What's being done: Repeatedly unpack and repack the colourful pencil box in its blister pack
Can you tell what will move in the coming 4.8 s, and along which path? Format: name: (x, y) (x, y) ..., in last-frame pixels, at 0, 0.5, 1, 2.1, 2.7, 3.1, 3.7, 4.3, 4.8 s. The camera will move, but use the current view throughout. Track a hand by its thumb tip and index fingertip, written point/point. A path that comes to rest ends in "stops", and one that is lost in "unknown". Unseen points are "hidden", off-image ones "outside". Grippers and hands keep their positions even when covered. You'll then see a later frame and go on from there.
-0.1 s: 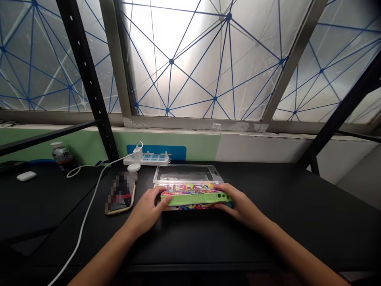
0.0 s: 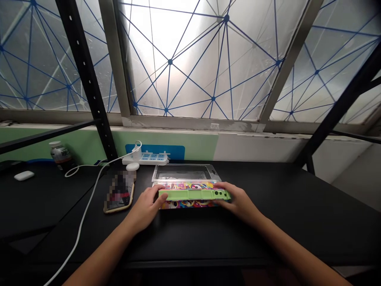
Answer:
colourful green pencil box: (193, 192) (193, 195) (193, 195) (193, 197) (192, 196) (195, 177) (186, 167) (185, 172) (181, 170)
colourful printed backing card: (190, 203) (190, 203) (190, 203) (190, 203) (190, 203) (190, 203) (190, 203) (186, 195) (195, 203)
left hand: (167, 193)/(166, 189) (169, 195)/(165, 189) (172, 208)/(165, 180) (164, 195)/(162, 183) (165, 193)/(158, 175) (179, 187)/(165, 160) (174, 172)/(164, 159) (178, 172)/(173, 160) (175, 173)/(174, 167)
right hand: (216, 199)/(214, 185) (213, 188)/(214, 184) (186, 186)/(189, 187) (225, 209)/(220, 190) (222, 203)/(220, 186) (225, 187)/(222, 173) (208, 174)/(207, 165) (200, 190)/(195, 182) (195, 208)/(190, 201)

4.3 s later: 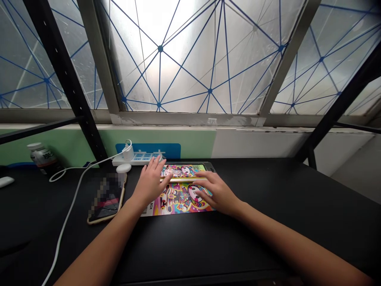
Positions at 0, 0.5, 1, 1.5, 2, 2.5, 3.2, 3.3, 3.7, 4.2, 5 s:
colourful green pencil box: (180, 172) (176, 171) (174, 171) (173, 178) (173, 188) (173, 188) (174, 187) (179, 187) (183, 188) (179, 187) hidden
colourful printed backing card: (182, 198) (191, 205) (192, 216) (232, 187) (234, 195) (241, 188) (238, 189) (235, 189) (238, 190) (218, 190) (189, 188)
clear plastic blister tray: (182, 173) (179, 171) (177, 171) (173, 178) (172, 189) (173, 188) (174, 188) (179, 188) (183, 188) (176, 189) hidden
left hand: (172, 174)/(167, 160) (169, 174)/(168, 167) (166, 173)/(166, 171) (170, 171)/(165, 178) (173, 179)/(170, 171) (175, 181)/(175, 174) (180, 180)/(179, 174) (183, 180)/(182, 173) (161, 159)/(163, 160) (143, 156)/(158, 159) (158, 177)/(157, 160)
right hand: (197, 193)/(191, 184) (190, 215)/(186, 205) (192, 194)/(201, 193) (223, 172)/(230, 179) (206, 181)/(209, 182) (213, 174)/(218, 180) (210, 171)/(217, 178) (208, 172)/(214, 179) (212, 175)/(217, 179) (193, 186)/(194, 172) (195, 179)/(196, 176)

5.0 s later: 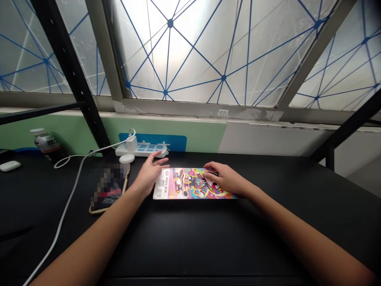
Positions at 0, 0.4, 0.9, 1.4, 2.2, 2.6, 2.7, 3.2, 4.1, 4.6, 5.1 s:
colourful green pencil box: hidden hidden (188, 172) (188, 177) (197, 172) (194, 169) (190, 174) hidden hidden (183, 171) (182, 167)
colourful printed backing card: (196, 184) (194, 183) (194, 178) (190, 188) (198, 159) (195, 164) (191, 167) (194, 172) (212, 170) (233, 171) (248, 160)
clear plastic blister tray: hidden hidden (192, 172) (190, 174) (200, 173) (195, 170) (191, 175) (184, 173) (172, 171) (183, 171) (185, 169)
left hand: (163, 170)/(162, 152) (165, 163)/(163, 157) (154, 148)/(159, 157) (181, 178)/(177, 165) (185, 176)/(182, 153) (179, 175)/(178, 164) (178, 178)/(178, 170) (185, 184)/(179, 164) (181, 177)/(179, 166) (173, 169)/(172, 168) (170, 166)/(170, 164)
right hand: (202, 174)/(203, 171) (202, 173)/(206, 170) (203, 177)/(204, 177) (196, 190)/(199, 186) (206, 170)/(213, 161) (203, 177)/(207, 169) (203, 180)/(202, 172) (191, 198)/(185, 175) (191, 188)/(184, 171) (228, 178)/(212, 170) (245, 166)/(230, 157)

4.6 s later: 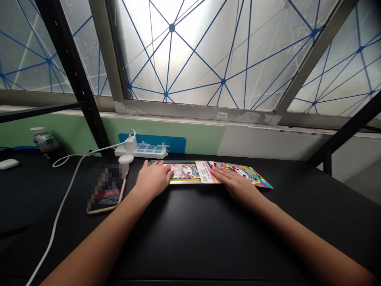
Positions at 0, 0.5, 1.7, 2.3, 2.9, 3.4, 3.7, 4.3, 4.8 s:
colourful green pencil box: (182, 172) (181, 169) (181, 167) (182, 165) (184, 165) (182, 165) (183, 165) (186, 171) (191, 190)
colourful printed backing card: (232, 174) (247, 163) (187, 187) stops
clear plastic blister tray: (182, 173) (184, 171) (185, 166) stops
left hand: (172, 171)/(171, 169) (169, 168)/(169, 165) (173, 165)/(172, 162) (172, 163)/(172, 160) (171, 163)/(172, 159) (171, 163)/(170, 156) (171, 163)/(168, 153) (165, 173)/(165, 164) (168, 203)/(167, 179)
right hand: (226, 180)/(211, 172) (244, 169)/(229, 160) (164, 197)/(168, 188) (160, 193)/(165, 191) (170, 181)/(176, 185) (191, 167)/(195, 161) (190, 167)/(196, 159) (211, 178)/(206, 169) (212, 204)/(210, 185)

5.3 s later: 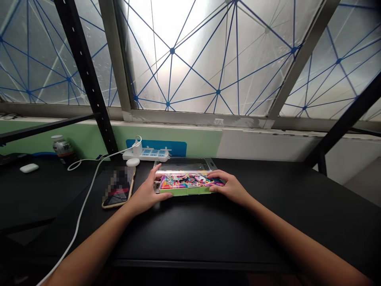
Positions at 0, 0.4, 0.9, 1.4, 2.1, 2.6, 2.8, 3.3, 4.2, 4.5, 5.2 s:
colourful green pencil box: (190, 184) (192, 188) (192, 184) (191, 185) (189, 186) (188, 186) (187, 184) (188, 185) (190, 171) (186, 158) (183, 163)
left hand: (171, 194)/(161, 165) (170, 198)/(162, 165) (166, 181)/(164, 175) (170, 188)/(164, 171) (170, 196)/(159, 164) (158, 175)/(161, 167) (157, 176)/(168, 177) (168, 194)/(170, 181) (173, 177)/(167, 154) (173, 163)/(172, 151) (174, 173)/(176, 161)
right hand: (209, 187)/(208, 179) (219, 168)/(217, 174) (220, 194)/(215, 178) (213, 179)/(215, 178) (183, 180)/(186, 179) (183, 182)/(186, 177) (184, 199)/(189, 197) (221, 215)/(209, 177) (212, 180)/(213, 160) (201, 164)/(203, 151) (190, 200)/(181, 183)

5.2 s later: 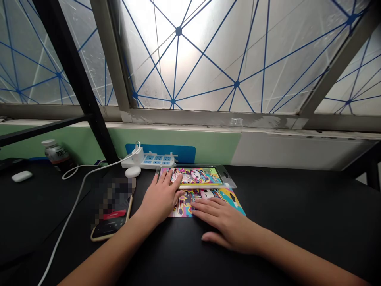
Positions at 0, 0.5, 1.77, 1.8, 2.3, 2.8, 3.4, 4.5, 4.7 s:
colourful green pencil box: (193, 177) (185, 179) (183, 189) (184, 189) (187, 193) (188, 193) (197, 199) hidden hidden
colourful printed backing card: (201, 203) (218, 226) (261, 203) (264, 204) (270, 203) (271, 204) (262, 208) (206, 202) (205, 203)
clear plastic blister tray: (196, 178) (187, 180) (183, 191) (184, 191) (186, 193) (187, 194) (195, 200) hidden hidden
left hand: (182, 191)/(184, 174) (183, 187)/(179, 174) (186, 194)/(188, 183) (186, 195)/(189, 184) (189, 200)/(192, 187) (190, 201)/(193, 188) (206, 210)/(204, 193) (163, 167)/(172, 167) (184, 185)/(183, 174)
right hand: (205, 235)/(192, 208) (214, 223)/(215, 230) (236, 184)/(238, 184) (234, 184)/(236, 185) (235, 183)/(239, 184) (235, 182)/(241, 184) (226, 184)/(232, 187) (162, 191)/(171, 183) (182, 202)/(184, 185)

